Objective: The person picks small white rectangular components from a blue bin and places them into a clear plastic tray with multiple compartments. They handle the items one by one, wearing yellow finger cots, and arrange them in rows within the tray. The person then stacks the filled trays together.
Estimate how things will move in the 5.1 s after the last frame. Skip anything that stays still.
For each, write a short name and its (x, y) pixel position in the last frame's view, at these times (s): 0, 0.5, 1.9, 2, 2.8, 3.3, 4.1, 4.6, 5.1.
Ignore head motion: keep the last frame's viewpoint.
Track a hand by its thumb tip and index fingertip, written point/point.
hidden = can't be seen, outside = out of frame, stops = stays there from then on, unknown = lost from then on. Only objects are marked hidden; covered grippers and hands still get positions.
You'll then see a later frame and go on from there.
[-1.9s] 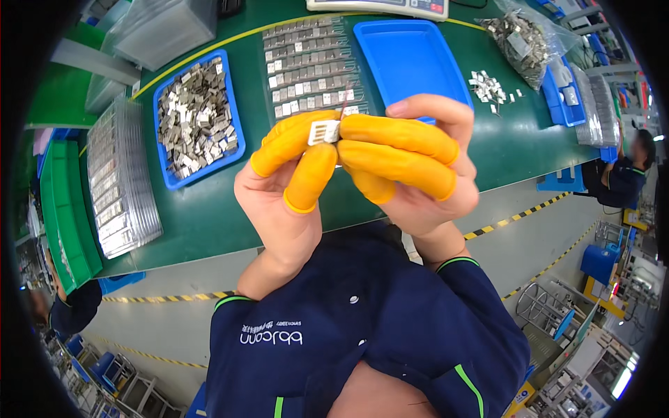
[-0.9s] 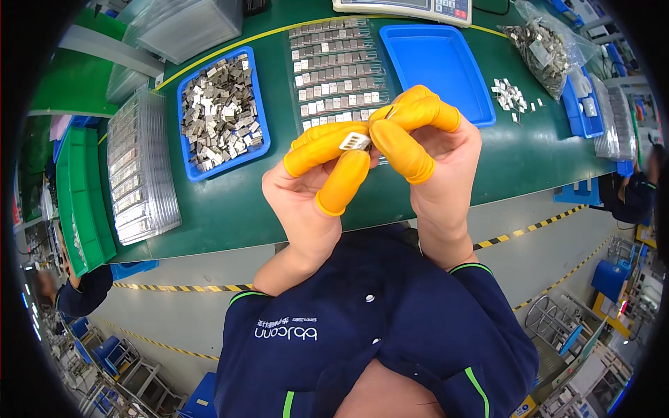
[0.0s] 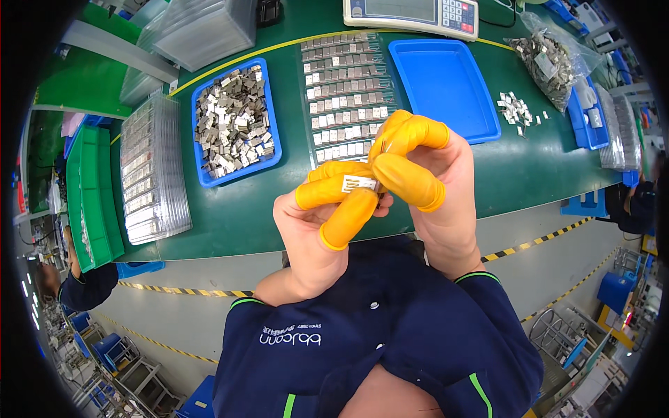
white and metal USB connector: (360, 184) (365, 190) (541, 110) (542, 109) hidden hidden hidden hidden hidden
white and metal USB connector: hidden hidden hidden hidden (516, 134) (393, 152) (331, 179) (320, 185) (315, 189)
thin metal pick tool: (382, 152) (385, 162) hidden hidden hidden hidden (353, 159) (339, 168) (332, 171)
left hand: (364, 206)/(363, 178) (377, 209)/(371, 185) (381, 195)/(378, 177) (380, 198)/(378, 182) (382, 184)/(381, 172) (392, 169)/(389, 151) (333, 201)/(326, 176) (315, 205)/(309, 183) (305, 218)/(303, 184)
right hand: (380, 175)/(381, 152) (377, 182)/(395, 162) (529, 106)/(533, 106) (543, 112)/(546, 115) (517, 144)/(523, 140) (412, 168)/(418, 148) (358, 171)/(352, 149) (366, 177)/(344, 156) (362, 177)/(339, 162)

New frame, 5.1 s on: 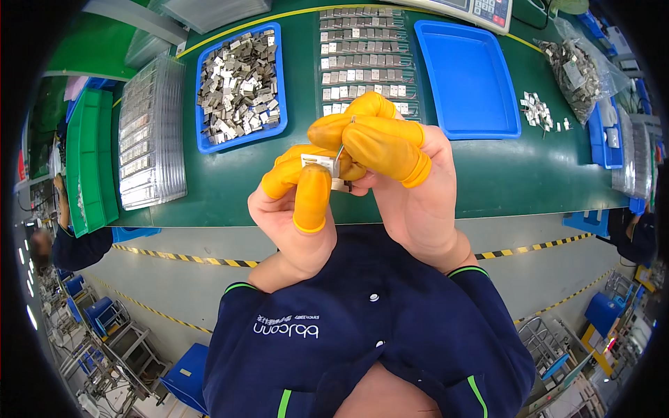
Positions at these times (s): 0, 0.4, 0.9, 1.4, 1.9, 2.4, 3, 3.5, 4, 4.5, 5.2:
white and metal USB connector: (320, 164) (325, 159) (336, 139) (361, 158) (361, 150) (368, 145) (390, 156) (393, 197) (394, 158) (399, 143) hidden
thin metal pick tool: (343, 145) (344, 139) (353, 125) (390, 149) (381, 161) hidden hidden (399, 211) hidden hidden hidden
left hand: (306, 197)/(307, 157) (304, 185)/(309, 151) (326, 164)/(331, 138) (353, 164)/(347, 144) (354, 158)/(351, 129) (366, 157)/(359, 125) (367, 171)/(364, 154) (376, 197)/(378, 183) (378, 169)/(377, 149) (325, 154)/(320, 137) (398, 194)/(394, 151)
right hand: (376, 156)/(352, 136) (366, 154)/(350, 126) (367, 131)/(353, 107) (411, 117)/(381, 120) (377, 147)/(369, 129) (395, 150)/(393, 134) (399, 162)/(397, 149) (399, 200)/(396, 185) (405, 170)/(407, 158) (418, 159)/(420, 149) (424, 155)/(426, 144)

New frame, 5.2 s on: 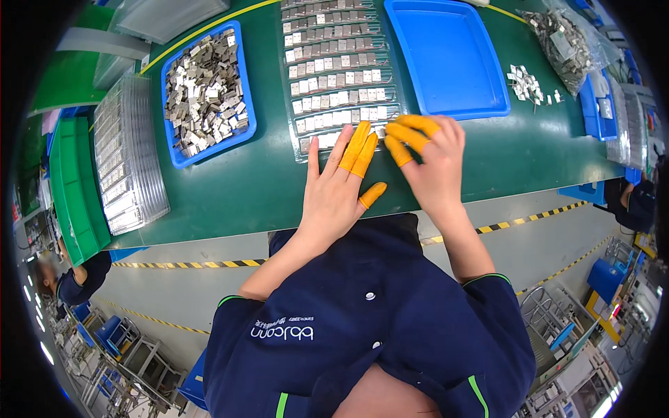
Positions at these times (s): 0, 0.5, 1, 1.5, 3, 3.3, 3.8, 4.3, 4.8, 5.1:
white and metal USB connector: hidden hidden (511, 71) (448, 73) (344, 155) (352, 162) (318, 147) (327, 152) (450, 61) (556, 92)
thin metal pick tool: hidden hidden hidden (421, 66) (377, 129) (374, 131) (353, 120) (360, 119) hidden hidden
left hand: (382, 186)/(373, 141) (388, 183)/(378, 135) (314, 151)/(312, 124) (383, 142)/(375, 103) (351, 177)/(351, 144) (359, 187)/(359, 151) (326, 173)/(327, 141) (334, 176)/(333, 142) (345, 156)/(342, 126) (331, 162)/(332, 143)
right hand: (406, 142)/(406, 130) (524, 107)/(528, 100) (519, 78)/(521, 74) (446, 87)/(457, 72) (365, 138)/(372, 121) (365, 147)/(373, 128) (352, 137)/(350, 119) (357, 140)/(356, 119) (490, 70)/(491, 58) (561, 96)/(566, 100)

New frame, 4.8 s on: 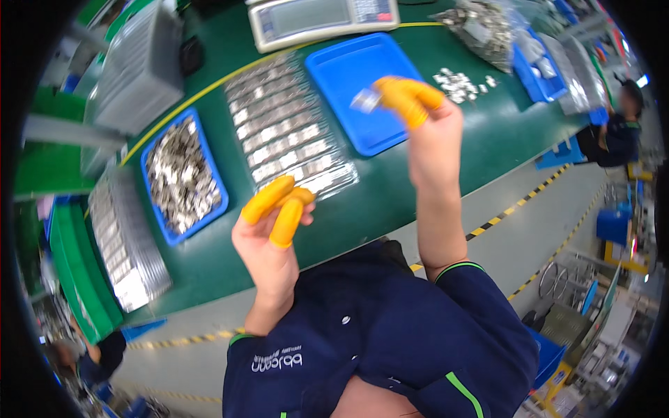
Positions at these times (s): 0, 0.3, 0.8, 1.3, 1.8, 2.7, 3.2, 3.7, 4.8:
white and metal USB connector: (365, 100) (494, 80) hidden hidden hidden hidden hidden hidden hidden
white and metal USB connector: hidden hidden hidden (400, 53) (214, 197) (200, 209) (210, 233) (199, 234) (224, 240)
thin metal pick tool: hidden hidden hidden hidden hidden (208, 201) (220, 228) (207, 230) (225, 235)
left hand: (295, 208)/(289, 184) (294, 214)/(292, 199) (292, 214)/(290, 200) (283, 193)/(276, 170) (220, 216)/(212, 187) (205, 225)/(196, 205) (212, 253)/(214, 233) (197, 254)/(202, 233) (220, 256)/(231, 238)
right hand: (401, 94)/(400, 83) (499, 82)/(506, 83) (454, 75)/(456, 71) (408, 57)/(405, 40) (236, 194)/(215, 183) (219, 227)/(210, 205) (222, 247)/(218, 231) (213, 248)/(208, 230) (231, 258)/(233, 239)

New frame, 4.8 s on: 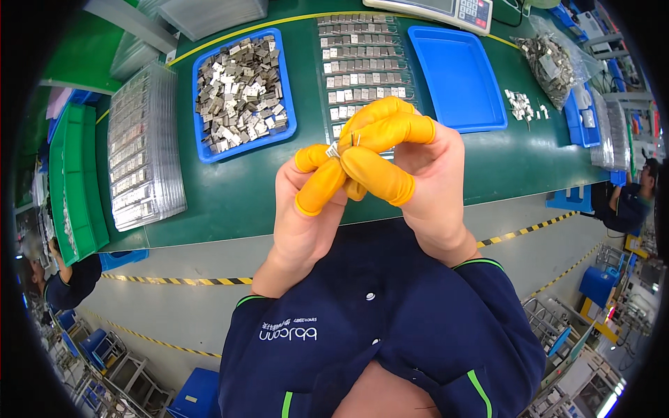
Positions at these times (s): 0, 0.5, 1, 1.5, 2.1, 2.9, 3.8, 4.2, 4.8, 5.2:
white and metal USB connector: (333, 152) (344, 163) (542, 109) (535, 104) hidden hidden hidden hidden hidden hidden
white and metal USB connector: hidden hidden hidden hidden hidden (515, 99) (378, 125) (346, 108) (358, 131) (371, 147)
thin metal pick tool: (352, 142) (366, 159) hidden hidden hidden hidden hidden (381, 115) (392, 120) (397, 122)
left hand: (324, 168)/(340, 152) (340, 180)/(352, 164) (383, 180)/(385, 167) (386, 177)/(387, 166) (384, 177)/(386, 166) (359, 170)/(361, 160) (372, 139)/(364, 107) (343, 128)/(330, 90) (353, 151)/(339, 116) (362, 168)/(346, 128)
right hand: (348, 170)/(360, 149) (363, 181)/(378, 162) (546, 115)/(547, 114) (538, 112)/(545, 111) (545, 114)/(547, 106) (518, 104)/(523, 101) (397, 126)/(394, 106) (375, 139)/(379, 102) (395, 140)/(392, 116) (401, 148)/(397, 125)

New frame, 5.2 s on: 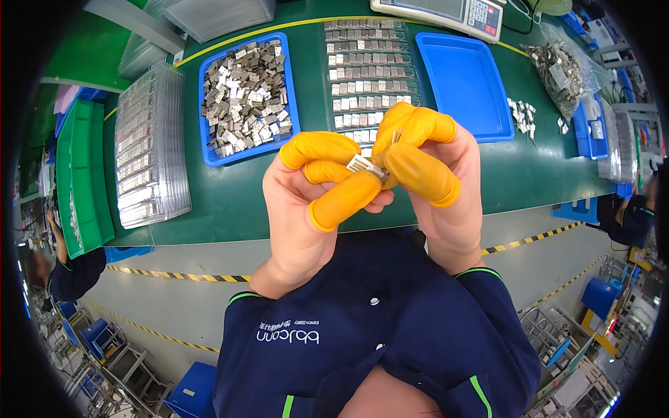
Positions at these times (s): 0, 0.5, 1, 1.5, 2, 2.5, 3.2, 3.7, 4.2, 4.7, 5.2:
white and metal USB connector: (366, 167) (361, 182) (357, 187) (355, 185) (360, 190) (365, 194) (548, 125) hidden hidden hidden hidden
thin metal pick tool: (393, 143) (388, 152) (380, 151) (371, 148) (373, 154) (376, 163) hidden hidden hidden (445, 143) (404, 138)
left hand: (356, 189)/(343, 146) (356, 207)/(336, 162) (363, 210)/(327, 176) (365, 210)/(330, 172) (373, 218)/(339, 176) (378, 222)/(344, 181) (372, 181)/(372, 164) (386, 181)/(388, 170) (373, 181)/(376, 166) (395, 154)/(397, 127) (360, 160)/(347, 127)
right hand: (395, 171)/(393, 146) (394, 178)/(387, 157) (391, 175)/(379, 150) (383, 175)/(372, 144) (371, 180)/(384, 162) (376, 188)/(389, 166) (554, 134)/(555, 133) (514, 105)/(519, 94) (521, 105)/(525, 102) (423, 165)/(428, 143) (384, 156)/(388, 122)

